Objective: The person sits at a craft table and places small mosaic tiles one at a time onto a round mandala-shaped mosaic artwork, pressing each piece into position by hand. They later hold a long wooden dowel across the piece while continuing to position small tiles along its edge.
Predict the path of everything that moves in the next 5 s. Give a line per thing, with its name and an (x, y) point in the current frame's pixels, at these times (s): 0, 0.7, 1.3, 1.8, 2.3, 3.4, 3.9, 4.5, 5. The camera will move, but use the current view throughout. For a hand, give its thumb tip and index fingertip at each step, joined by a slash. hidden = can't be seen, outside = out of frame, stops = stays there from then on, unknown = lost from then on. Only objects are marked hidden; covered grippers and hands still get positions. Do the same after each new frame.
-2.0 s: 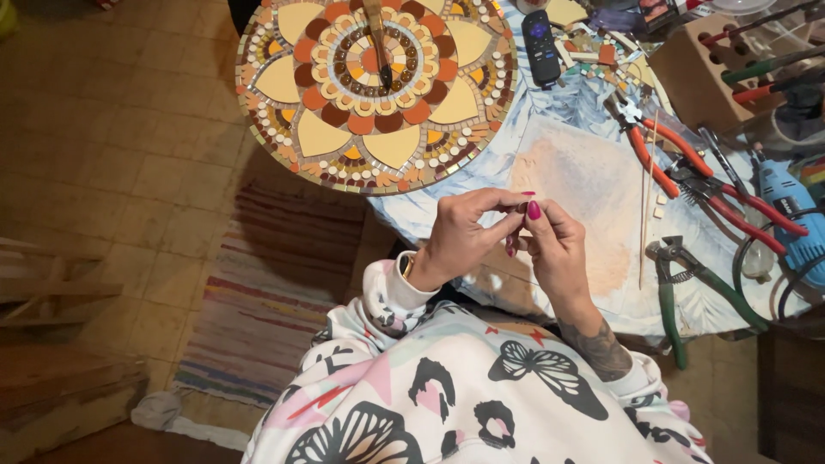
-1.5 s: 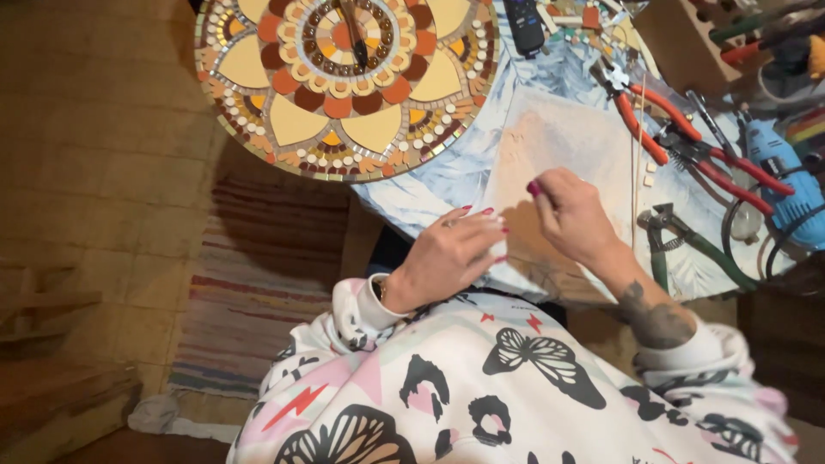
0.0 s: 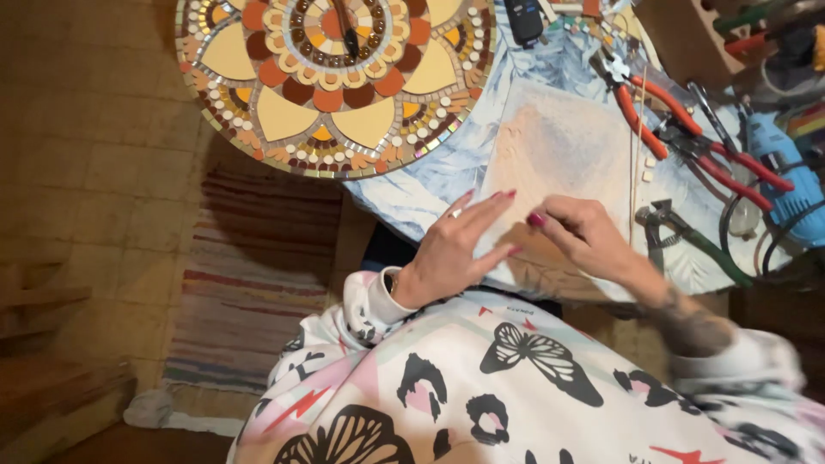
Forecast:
long wooden dowel: (637, 157) (637, 157) (637, 157) (637, 157) (637, 157) (637, 157) (636, 166) (655, 172) (588, 172)
small dark brown mosaic tile: hidden (506, 202) (509, 210) (506, 215) (506, 214) (455, 148) (469, 154) (483, 185) hidden
left hand: (512, 248)/(510, 195) (502, 217)/(511, 179) (502, 223)/(519, 191) (502, 226)/(518, 190) (501, 225)/(517, 191) (451, 175)/(448, 136) (454, 176)/(465, 148) (478, 191)/(489, 176) (487, 199)/(488, 188)
right hand: (541, 220)/(535, 224) (513, 204)/(496, 206) (524, 214)/(502, 205) (528, 216)/(500, 210) (530, 216)/(498, 211) (466, 151)/(458, 142) (590, 135)/(612, 125) (655, 136)/(657, 147) (530, 140)/(531, 140)

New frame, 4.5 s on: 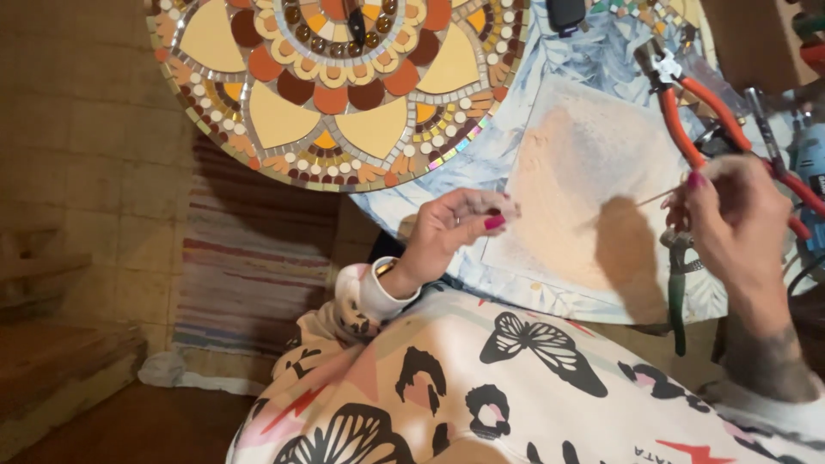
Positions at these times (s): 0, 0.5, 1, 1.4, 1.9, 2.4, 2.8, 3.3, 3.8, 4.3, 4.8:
long wooden dowel: (681, 189) (613, 197) (600, 205) (594, 201) (588, 202) (586, 219) (585, 218) (593, 215) (584, 209) (590, 222) (598, 218)
left hand: (487, 220)/(501, 201) (495, 220)/(497, 207) (494, 226)/(493, 213) (498, 225)/(494, 216) (498, 226)/(491, 219) (500, 226)/(502, 209) stops
right hand: (698, 176)/(696, 184) (556, 177)/(557, 170) (524, 178)/(526, 167) (523, 177)/(522, 168) (519, 177)/(517, 168) (511, 187)/(506, 181) (508, 188)/(507, 180) (519, 184)/(515, 173) (520, 185)/(518, 173) (518, 190)/(511, 184) (521, 186)/(517, 176)

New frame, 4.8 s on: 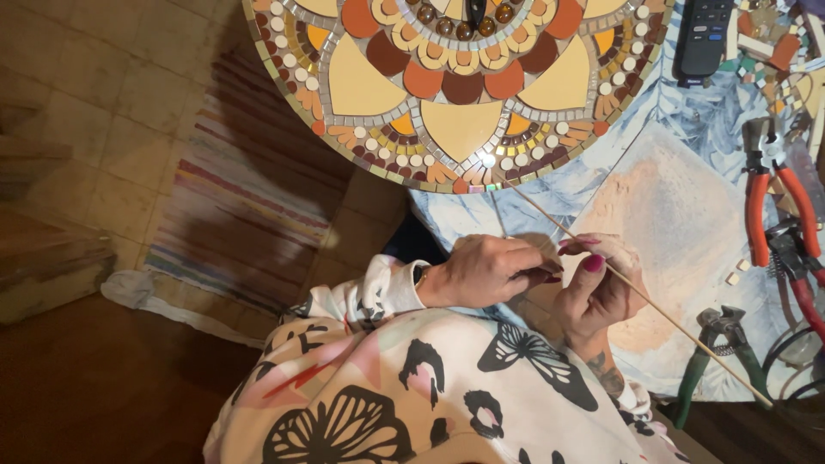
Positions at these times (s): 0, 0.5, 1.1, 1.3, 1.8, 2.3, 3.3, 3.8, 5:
long wooden dowel: (641, 294) (634, 285) (635, 289) (635, 292) (630, 282) (627, 297) (634, 290) (634, 289) (713, 255)
right hand: (595, 256)/(591, 241) (588, 250)/(584, 235) (589, 253)/(586, 238) (589, 256)/(584, 242) (588, 250)/(586, 236) (586, 260)/(580, 247) (587, 255)/(588, 239) (590, 255)/(589, 241) (726, 253)/(703, 254)

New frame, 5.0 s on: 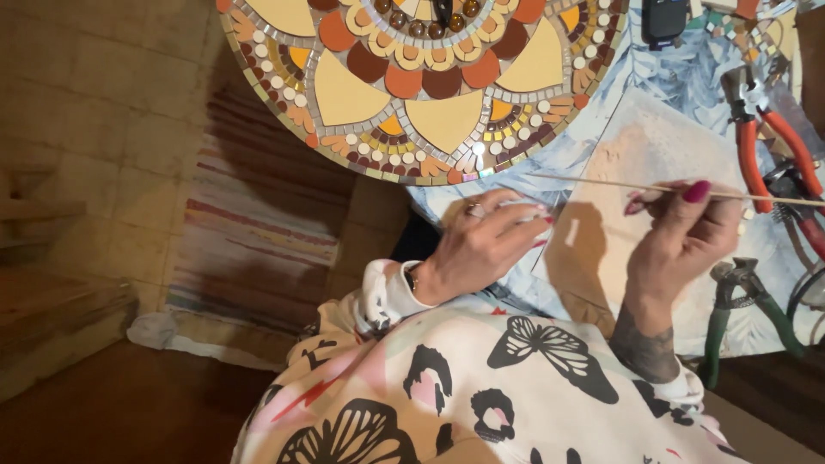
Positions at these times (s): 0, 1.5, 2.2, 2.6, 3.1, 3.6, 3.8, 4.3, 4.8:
long wooden dowel: (690, 192) (635, 205) (630, 211) (629, 212) (634, 215) (631, 217) (631, 217) (622, 225) (623, 227)
left hand: (529, 239)/(540, 223) (432, 186)/(442, 165) (435, 186)/(443, 172) stops
right hand: (700, 187)/(680, 194) (584, 187)/(581, 183) (573, 193)/(566, 188) (575, 192)/(569, 186) (591, 200)/(587, 192) (586, 200)/(584, 192) (584, 200)/(580, 192) (576, 210)/(571, 199) (572, 209)/(565, 199)

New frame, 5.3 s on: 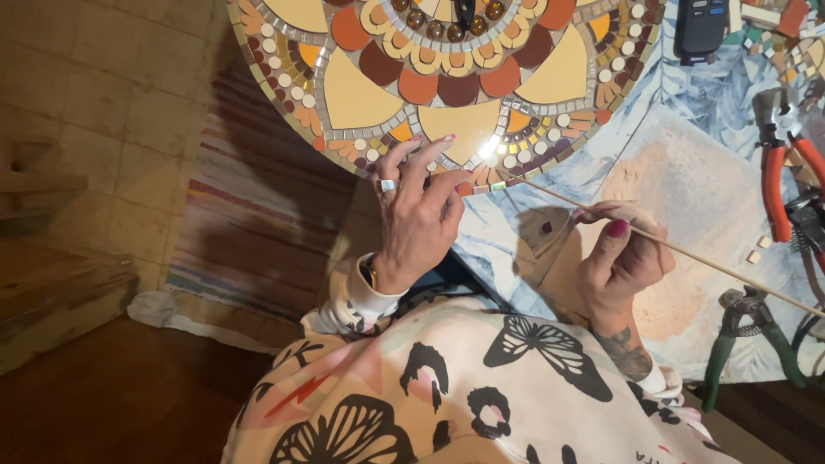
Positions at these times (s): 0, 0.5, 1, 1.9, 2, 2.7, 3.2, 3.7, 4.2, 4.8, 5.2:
long wooden dowel: (668, 245) (666, 247) (664, 237) (640, 203) (637, 199) (643, 152) (620, 132) (601, 126) (596, 121) (717, 318) (729, 290)
small dark brown mosaic tile: (545, 228) (545, 228) (545, 228) (545, 228) (545, 228) (544, 223) (532, 215) hidden hidden (513, 170) (513, 170)
left hand: (452, 192)/(465, 175) (451, 193)/(464, 174) (370, 205)/(349, 184) (510, 258)/(533, 244) (506, 250)/(517, 238) (493, 245)/(508, 231) (486, 236)/(501, 222) (476, 233)/(493, 223) (472, 236)/(488, 222) (532, 261)/(538, 251) (544, 295)/(546, 262)
right hand: (615, 220)/(610, 211) (613, 220)/(606, 210) (656, 242)/(643, 233) (559, 269)/(558, 243) (578, 262)/(585, 228) (558, 231)/(545, 211) (547, 226)/(543, 203) (533, 196)/(525, 182) (527, 183)/(515, 166) (586, 299)/(580, 277) (657, 234)/(647, 218)

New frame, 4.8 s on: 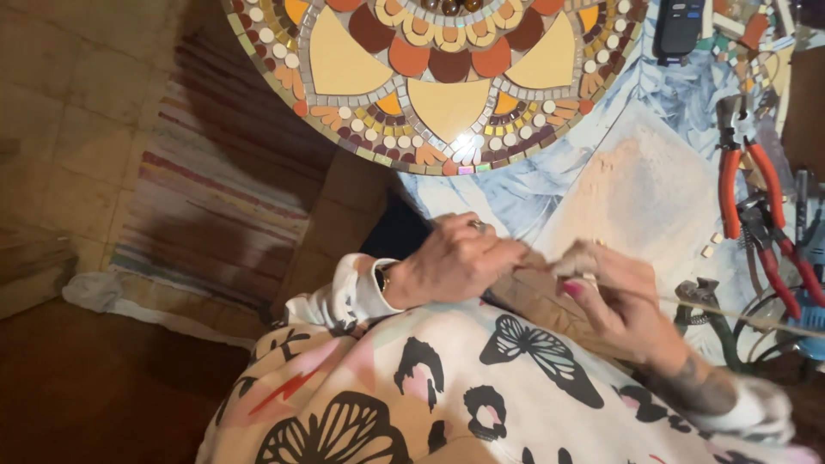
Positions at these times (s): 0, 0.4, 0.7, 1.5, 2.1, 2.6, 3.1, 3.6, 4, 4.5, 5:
long wooden dowel: (677, 302) (684, 278) (645, 269) (628, 257) (624, 255) (632, 257) (614, 261) (611, 261) (628, 262) stops
left hand: (507, 253)/(512, 244) (522, 282)/(524, 250) (525, 271)/(522, 242) (520, 261)/(516, 244) (517, 256)/(515, 244) (517, 257)/(512, 246) (514, 254)/(504, 250) stops
right hand: (559, 287)/(554, 266) (623, 226)/(613, 213) (564, 203)/(554, 187) (548, 194)/(539, 183) (546, 196)/(537, 181) (549, 200)/(538, 188) (538, 203)/(529, 190) (535, 203)/(524, 190) (549, 206)/(540, 193) stops

